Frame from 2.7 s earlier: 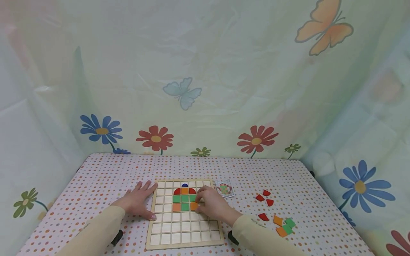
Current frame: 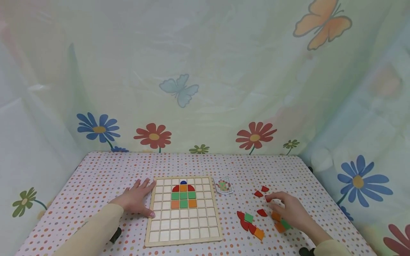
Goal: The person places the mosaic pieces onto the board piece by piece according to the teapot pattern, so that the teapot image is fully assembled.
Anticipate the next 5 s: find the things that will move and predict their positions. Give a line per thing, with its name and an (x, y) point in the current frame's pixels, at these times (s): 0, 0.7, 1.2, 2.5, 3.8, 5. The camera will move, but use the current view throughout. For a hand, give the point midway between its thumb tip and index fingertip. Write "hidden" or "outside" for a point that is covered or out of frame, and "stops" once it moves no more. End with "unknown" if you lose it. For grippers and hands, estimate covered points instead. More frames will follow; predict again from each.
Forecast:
right hand: (276, 203) (278, 208) (287, 211) (285, 216) (293, 219) (300, 229)

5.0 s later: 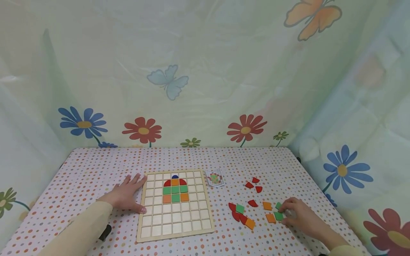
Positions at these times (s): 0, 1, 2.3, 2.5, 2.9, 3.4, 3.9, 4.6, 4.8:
green square tile: (279, 216) (218, 197) (185, 206) stops
right hand: (288, 218) (228, 199) (197, 208) (196, 209) (195, 206) (203, 200) (255, 193) (288, 205) (287, 206)

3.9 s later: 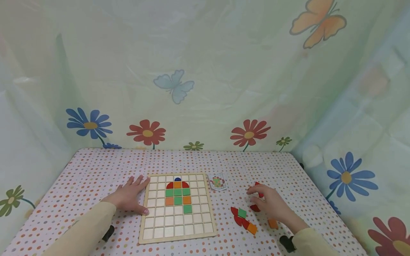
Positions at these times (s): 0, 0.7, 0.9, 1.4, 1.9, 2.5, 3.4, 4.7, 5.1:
green square tile: (282, 212) (282, 212) (280, 212) (280, 212) (264, 204) (214, 201) (174, 210) (169, 210) (169, 210)
right hand: (257, 197) (291, 210) (290, 212) (289, 213) (274, 205) (224, 203) (186, 211) (182, 211) (185, 206)

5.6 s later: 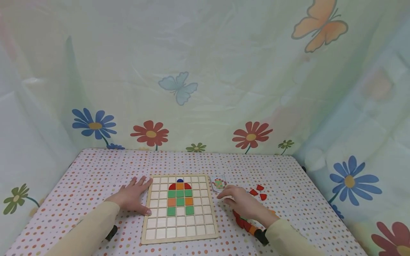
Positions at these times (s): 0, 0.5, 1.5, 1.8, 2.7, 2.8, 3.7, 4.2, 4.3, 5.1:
green square tile: (244, 215) (244, 215) (244, 214) (244, 213) (231, 211) (228, 211) (190, 216) (182, 220) stops
right hand: (230, 201) (255, 211) (253, 215) (254, 215) (242, 214) (238, 214) (201, 218) (193, 222) stops

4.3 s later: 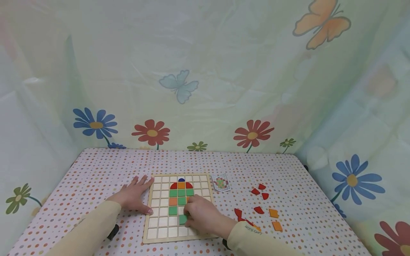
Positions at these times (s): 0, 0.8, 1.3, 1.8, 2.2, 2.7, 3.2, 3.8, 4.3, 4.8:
orange square tile: (278, 227) (278, 227) (278, 227) (278, 227) (278, 227) (278, 227) (277, 225) (277, 226) (268, 221) (235, 212)
right hand: (194, 222) (193, 221) (195, 218) (221, 209) (248, 205) (282, 209) (287, 224) (287, 226) (277, 222) (244, 214)

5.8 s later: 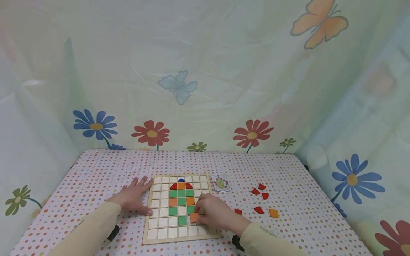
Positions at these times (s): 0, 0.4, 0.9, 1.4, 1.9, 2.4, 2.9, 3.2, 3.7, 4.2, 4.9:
orange square tile: (274, 213) (274, 213) (274, 213) (274, 213) (274, 213) (274, 213) (274, 213) (273, 213) (273, 214) (267, 207) (221, 199)
right hand: (205, 220) (203, 222) (202, 222) (202, 221) (212, 211) (251, 201) (277, 205) (282, 211) (284, 214) (276, 208) (231, 201)

